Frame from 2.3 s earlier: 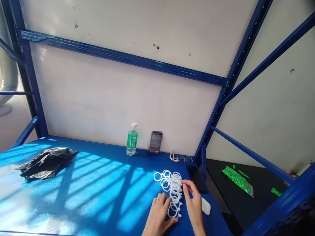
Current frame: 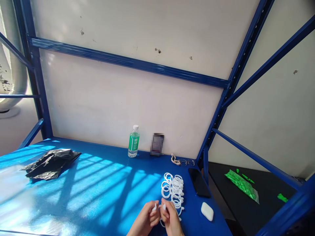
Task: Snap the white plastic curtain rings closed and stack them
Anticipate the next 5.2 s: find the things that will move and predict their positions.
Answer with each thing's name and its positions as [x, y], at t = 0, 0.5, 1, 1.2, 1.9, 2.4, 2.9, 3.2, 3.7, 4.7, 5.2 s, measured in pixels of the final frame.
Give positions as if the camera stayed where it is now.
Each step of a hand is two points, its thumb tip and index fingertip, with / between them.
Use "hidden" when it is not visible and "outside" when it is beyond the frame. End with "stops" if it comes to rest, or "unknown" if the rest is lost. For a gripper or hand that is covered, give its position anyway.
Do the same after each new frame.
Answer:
white plastic curtain ring: [158, 210] [134, 187] [126, 189] [123, 190] stops
white plastic curtain ring: [169, 218] [169, 218] [169, 217] [163, 210] [156, 209] [154, 221] [143, 203] [121, 194] [120, 198] stops
white plastic curtain ring: hidden hidden hidden hidden hidden hidden hidden [173, 216] [168, 211] [156, 210] [154, 207]
left hand: [159, 198]/[152, 213] [139, 187]/[139, 193] [133, 192]/[135, 187] [157, 210]/[160, 202] [153, 207]/[156, 217] [154, 210]/[151, 230] [146, 199]/[143, 210] [126, 190]/[126, 195] [147, 201]/[148, 199] [156, 203]/[151, 217] [152, 200]/[150, 214]
right hand: [162, 196]/[166, 213] [166, 195]/[161, 196] [172, 223]/[169, 221] [168, 214]/[164, 216] [159, 207]/[157, 213] [156, 226]/[152, 228] [163, 205]/[159, 200] [181, 212]/[174, 212] [172, 216]/[169, 219] [160, 206]/[163, 217] [159, 204]/[154, 210]

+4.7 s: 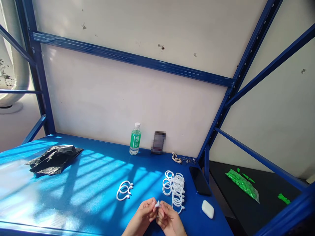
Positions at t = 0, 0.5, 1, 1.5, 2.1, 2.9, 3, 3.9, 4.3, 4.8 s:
white plastic curtain ring: [157, 207] [155, 204] [124, 189] [124, 189] [124, 189] [124, 189] [124, 189] hidden hidden hidden
white plastic curtain ring: hidden hidden [177, 200] [178, 201] [159, 208] [160, 210] [160, 210] [122, 186] hidden hidden
white plastic curtain ring: hidden hidden hidden hidden hidden hidden hidden [166, 190] [164, 191] [158, 210]
left hand: [157, 200]/[152, 213] [154, 197]/[151, 211] [129, 187]/[129, 190] [136, 187]/[137, 188] [160, 200]/[159, 209] [159, 203]/[157, 221] unknown
right hand: [162, 203]/[164, 214] [160, 201]/[155, 207] [180, 194]/[186, 199] [179, 193]/[182, 200] [158, 204]/[162, 208] [166, 200]/[164, 214] [167, 199]/[166, 216] [174, 193]/[167, 189] [167, 195]/[163, 197] [161, 203]/[158, 192]

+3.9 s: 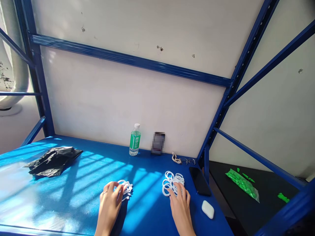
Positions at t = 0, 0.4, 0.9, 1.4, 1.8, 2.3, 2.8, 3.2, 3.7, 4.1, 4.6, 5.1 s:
white plastic curtain ring: [166, 191] [164, 192] [158, 210] [160, 209] [160, 206] [133, 185] hidden hidden hidden hidden hidden hidden
white plastic curtain ring: hidden hidden hidden [166, 194] [166, 194] [166, 194] [158, 196] [155, 202] [159, 216] [157, 210] [126, 183] hidden
white plastic curtain ring: hidden hidden hidden hidden hidden hidden [167, 184] [167, 184] [167, 184] [167, 184] [167, 184] [162, 188]
left hand: [123, 187]/[126, 189] [136, 191]/[138, 186] [159, 201]/[160, 214] [159, 201]/[159, 216] [154, 203]/[153, 211] [136, 189]/[138, 193] [137, 189]/[137, 187] [155, 196]/[156, 204] [159, 205]/[153, 219] [154, 200]/[149, 212] [130, 189]/[133, 187] [134, 187]/[136, 184]
right hand: [174, 194]/[167, 190] [167, 195]/[163, 198] [161, 203]/[158, 193] [163, 202]/[158, 196] [167, 201]/[163, 196] [165, 197]/[162, 194] [160, 201]/[155, 204] [159, 207]/[152, 210] [162, 208]/[159, 205] [163, 203]/[159, 200] [165, 197]/[161, 191] [170, 201]/[156, 194]

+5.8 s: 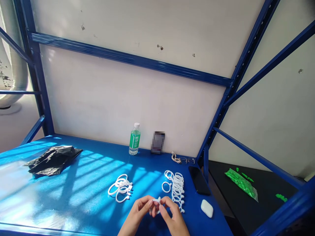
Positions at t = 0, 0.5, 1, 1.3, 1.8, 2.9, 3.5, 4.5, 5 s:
white plastic curtain ring: [157, 205] [158, 205] [159, 205] [159, 202] [129, 180] hidden hidden hidden hidden
white plastic curtain ring: [166, 187] [166, 187] [166, 187] [166, 187] [166, 187] [156, 198] [158, 208] [123, 185] hidden
white plastic curtain ring: hidden hidden hidden hidden hidden [170, 175] [170, 175] [170, 175] [159, 198]
left hand: [154, 197]/[157, 211] [159, 197]/[159, 208] [156, 198]/[155, 205] [153, 195]/[154, 201] [132, 184]/[135, 186] [157, 196]/[158, 205] unknown
right hand: [160, 202]/[157, 207] [161, 200]/[158, 205] [164, 198]/[162, 207] [164, 196]/[160, 206] [163, 198]/[160, 188] [160, 199]/[158, 197] [163, 202]/[161, 208] [166, 186]/[163, 183] [157, 206]/[150, 209]

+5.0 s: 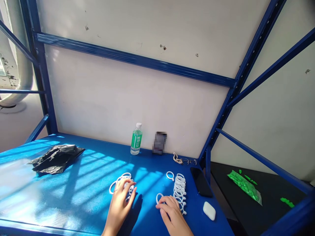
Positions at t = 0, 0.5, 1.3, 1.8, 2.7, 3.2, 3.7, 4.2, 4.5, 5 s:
white plastic curtain ring: [160, 199] [157, 217] [162, 212] [146, 193] hidden hidden hidden hidden hidden hidden
white plastic curtain ring: [170, 175] [170, 175] [170, 175] [170, 175] [156, 189] [159, 211] [158, 206] [147, 195] [126, 184] [125, 184]
left hand: [136, 189]/[138, 185] [161, 197]/[159, 208] unknown
right hand: [158, 207]/[151, 210] [165, 220]/[156, 201] [170, 205]/[163, 196] [162, 194]/[160, 185] [158, 191]/[155, 196] [159, 191]/[157, 197] [162, 190]/[156, 190] [164, 188]/[161, 184] [188, 183]/[179, 178] [185, 184]/[181, 186]

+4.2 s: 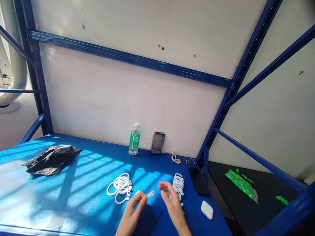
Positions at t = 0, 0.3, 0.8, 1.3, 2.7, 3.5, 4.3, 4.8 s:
white plastic curtain ring: [145, 195] [124, 184] [123, 185] hidden hidden hidden hidden hidden
white plastic curtain ring: hidden hidden [178, 184] [170, 190] [151, 201] [122, 185] hidden hidden
white plastic curtain ring: hidden hidden hidden hidden hidden [177, 191] [158, 209] [158, 205]
left hand: [147, 194]/[144, 206] [126, 185]/[129, 188] [125, 186]/[126, 187] [127, 187]/[127, 186] unknown
right hand: [162, 188]/[159, 184] [186, 183]/[177, 178] [183, 184]/[180, 186] [170, 192]/[168, 195] [161, 203]/[156, 198] [177, 190]/[176, 192] [161, 204]/[159, 212] [165, 201]/[163, 203]

